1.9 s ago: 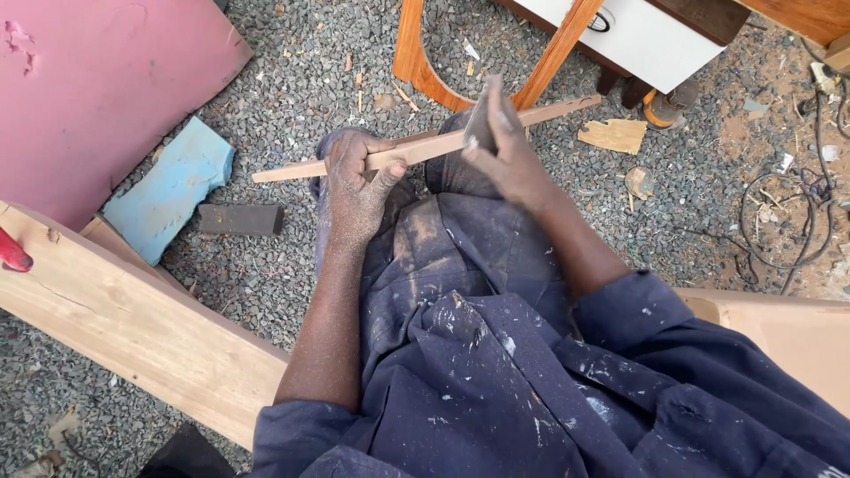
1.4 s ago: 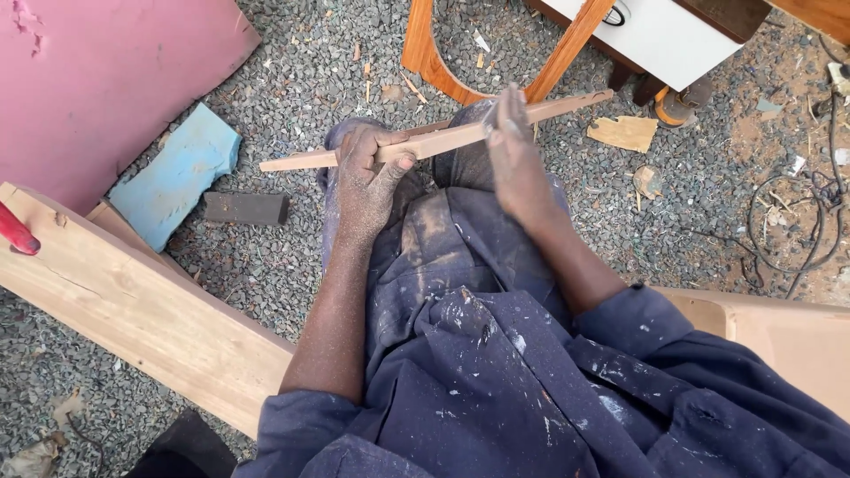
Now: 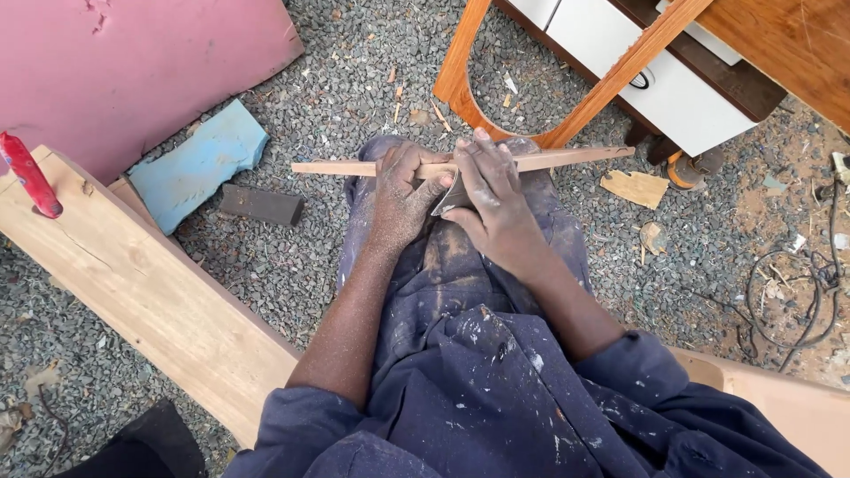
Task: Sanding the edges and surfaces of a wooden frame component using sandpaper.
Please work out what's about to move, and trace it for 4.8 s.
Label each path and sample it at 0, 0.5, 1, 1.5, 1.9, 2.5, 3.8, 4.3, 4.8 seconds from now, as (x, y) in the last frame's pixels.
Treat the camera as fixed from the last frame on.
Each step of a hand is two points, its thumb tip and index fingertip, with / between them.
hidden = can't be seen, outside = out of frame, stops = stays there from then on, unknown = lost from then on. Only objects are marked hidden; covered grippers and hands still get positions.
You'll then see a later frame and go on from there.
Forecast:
pale wooden frame piece: (445, 170) (460, 171) (460, 167) (464, 167) (455, 163) (462, 165) (470, 156) (480, 152) (445, 157)
folded dark sandpaper: (453, 197) (484, 187) (530, 163) (508, 159) (463, 182) (550, 144) (482, 168) (562, 153) (563, 156)
left hand: (458, 181)/(447, 163) (455, 181)/(443, 164) (460, 180)/(443, 161) (460, 183)/(444, 162) (458, 182)/(446, 156) (456, 188)/(442, 160) (454, 166)/(438, 159) (484, 124)/(427, 162) (496, 154)/(483, 150)
right hand: (440, 213)/(455, 146) (464, 206)/(486, 132) (506, 190)/(531, 122) (499, 177)/(514, 138) (464, 196)/(469, 165) (546, 154)/(541, 144) (469, 179)/(497, 126) (549, 169)/(580, 124) (550, 170)/(589, 129)

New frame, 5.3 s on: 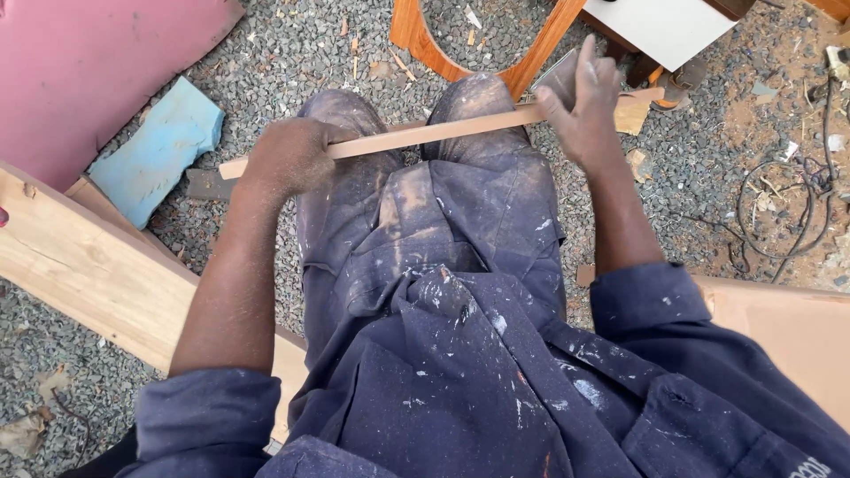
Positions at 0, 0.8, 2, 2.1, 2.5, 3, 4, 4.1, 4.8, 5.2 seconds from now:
pale wooden frame piece: (441, 131) (478, 125) (419, 125) (437, 119) (451, 121) (484, 117) (480, 113) (430, 119) (441, 115) (443, 107)
folded dark sandpaper: (558, 80) (391, 148) (438, 123) (527, 100) (360, 138) (408, 121) (389, 126) (440, 94) (476, 107) (374, 132)
left hand: (331, 168)/(355, 147) (330, 153)/(334, 146) (334, 141)/(344, 134) (329, 153)/(342, 137) (320, 73)/(325, 106) (315, 95)/(330, 115) (359, 128)/(337, 127) (378, 158)/(337, 130) (334, 149)/(338, 136) (337, 143)/(340, 136)
right hand: (539, 85)/(590, 39) (398, 136)/(388, 147) (432, 114)/(441, 105) (525, 87)/(531, 60) (351, 125)/(357, 102) (420, 118)/(408, 124) (386, 102)/(386, 73) (445, 74)/(437, 75) (476, 124)/(482, 99) (384, 154)/(382, 128)

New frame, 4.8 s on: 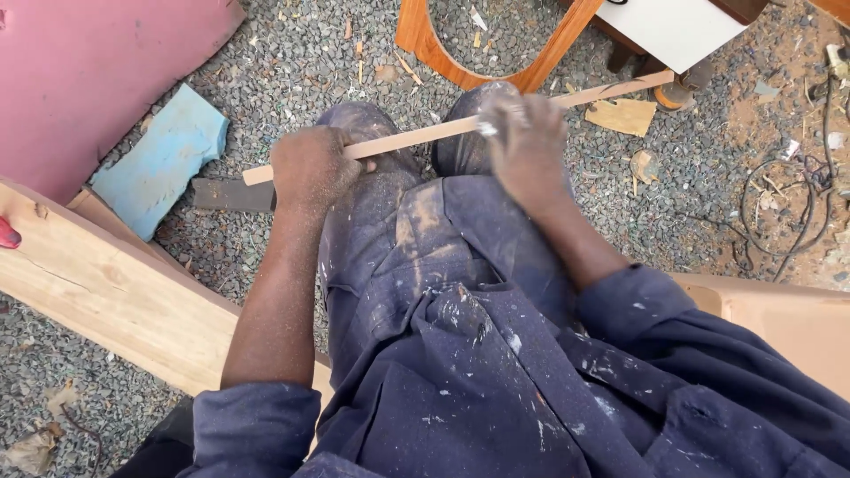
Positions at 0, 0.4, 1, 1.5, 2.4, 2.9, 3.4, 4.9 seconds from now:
pale wooden frame piece: (457, 127) (457, 117) (456, 114) (428, 127) (423, 122) (431, 118) (430, 112) (409, 130)
folded dark sandpaper: (491, 117) (389, 146) (503, 95) (449, 128) (460, 99) (474, 93) (492, 74) (437, 106)
left hand: (349, 165)/(352, 151) (350, 158)/(353, 150) (370, 164)/(345, 153) (369, 125)/(340, 161) (352, 116)/(352, 144) (349, 120)/(337, 157) (341, 118)/(342, 139) (283, 108)/(282, 113)
right hand: (491, 134)/(497, 108) (400, 168)/(397, 141) (499, 99)/(498, 100) (453, 152)/(458, 95) (434, 134)/(423, 85) (458, 130)/(449, 84) (491, 39)/(489, 65) (436, 85)/(435, 104)

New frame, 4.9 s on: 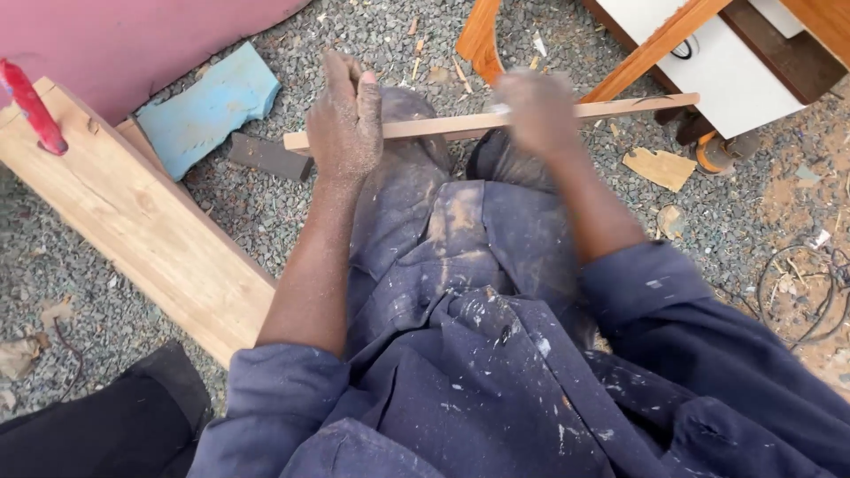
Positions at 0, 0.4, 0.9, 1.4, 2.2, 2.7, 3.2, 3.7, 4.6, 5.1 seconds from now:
pale wooden frame piece: (478, 122) (464, 116) (457, 131) (438, 136) (482, 137) (488, 135) (532, 126) (454, 128) (495, 120) (498, 132)
folded dark sandpaper: (502, 106) (491, 104) (478, 126) (454, 136) (550, 133) (581, 124) (443, 129) (488, 111) (598, 121) (318, 126)
left hand: (364, 73)/(357, 79) (372, 68)/(363, 78) (357, 84)/(348, 90) (367, 93)/(355, 108) (365, 113)/(353, 119) (361, 111)/(353, 126) (371, 100)/(359, 109) (370, 104)/(354, 111) (280, 115)/(272, 100) (271, 125)/(291, 116)
right hand: (507, 86)/(500, 105) (488, 81)/(504, 110) (494, 111)/(477, 125) (457, 126)/(456, 129) (543, 132)/(559, 108) (562, 138)/(588, 93) (429, 142)/(446, 107) (486, 107)/(488, 122) (572, 147)/(606, 96) (290, 136)/(321, 87)

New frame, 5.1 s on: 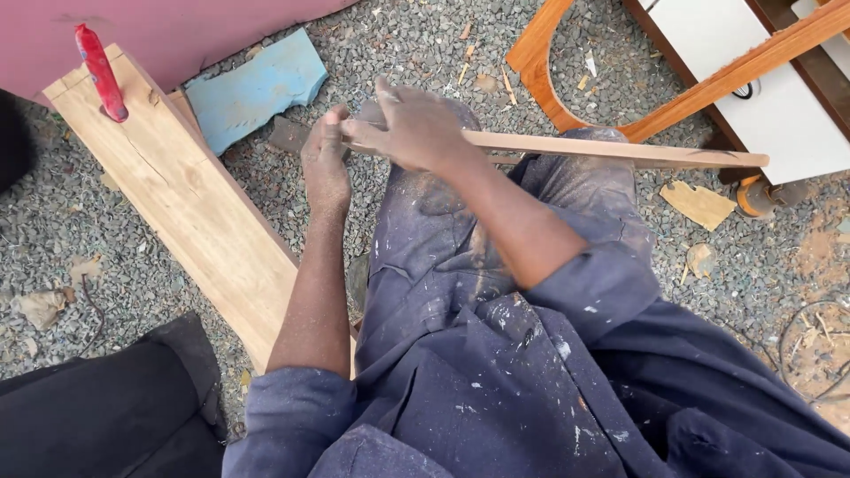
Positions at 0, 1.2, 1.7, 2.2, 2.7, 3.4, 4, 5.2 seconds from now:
pale wooden frame piece: (545, 145) (525, 127) (528, 127) (515, 124) (509, 139) (514, 151) (511, 150) (506, 147)
folded dark sandpaper: (369, 119) (592, 112) (427, 109) (672, 109) (615, 134) (688, 141) (633, 140) (551, 136)
left hand: (326, 115)/(344, 107) (320, 101)/(338, 107) (316, 101)/(325, 108) (475, 104)/(452, 109) (482, 144)/(488, 140) (529, 168)/(479, 146) (517, 156)/(484, 140) (510, 156)/(491, 145)
right hand: (342, 127)/(376, 82) (583, 97)/(598, 106) (409, 124)/(429, 87) (670, 100)/(674, 124) (597, 130)/(632, 114) (671, 122)/(667, 150) (609, 143)/(637, 135) (530, 150)/(554, 121)

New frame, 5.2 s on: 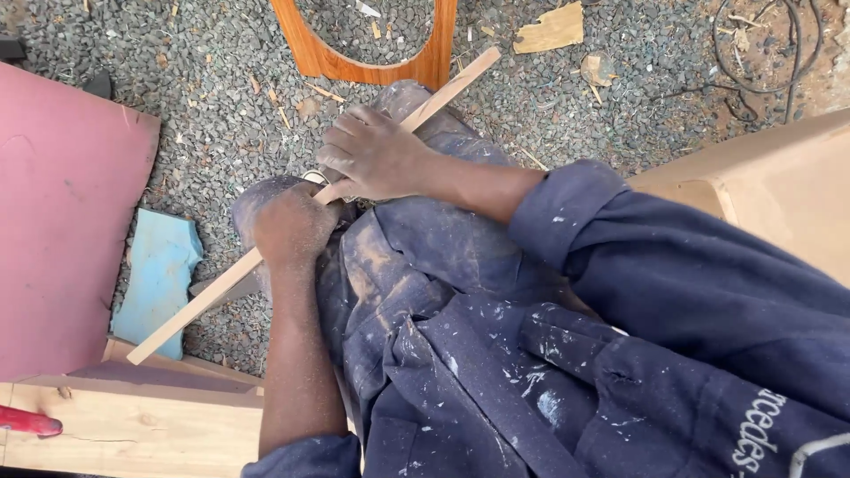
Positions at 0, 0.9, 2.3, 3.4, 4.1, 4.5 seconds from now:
folded dark sandpaper: (335, 167) (420, 99) (391, 113) (442, 79) (462, 72) (390, 119)
left hand: (331, 202)/(314, 204) (325, 204)/(314, 207) (314, 202)/(302, 202) (312, 202)/(297, 202) (346, 188)/(311, 187) (340, 191)/(314, 184)
right hand: (331, 193)/(325, 154) (395, 116)/(420, 90) (380, 99)/(387, 100) (431, 102)/(449, 62) (459, 108)/(460, 34) (397, 148)/(377, 79)

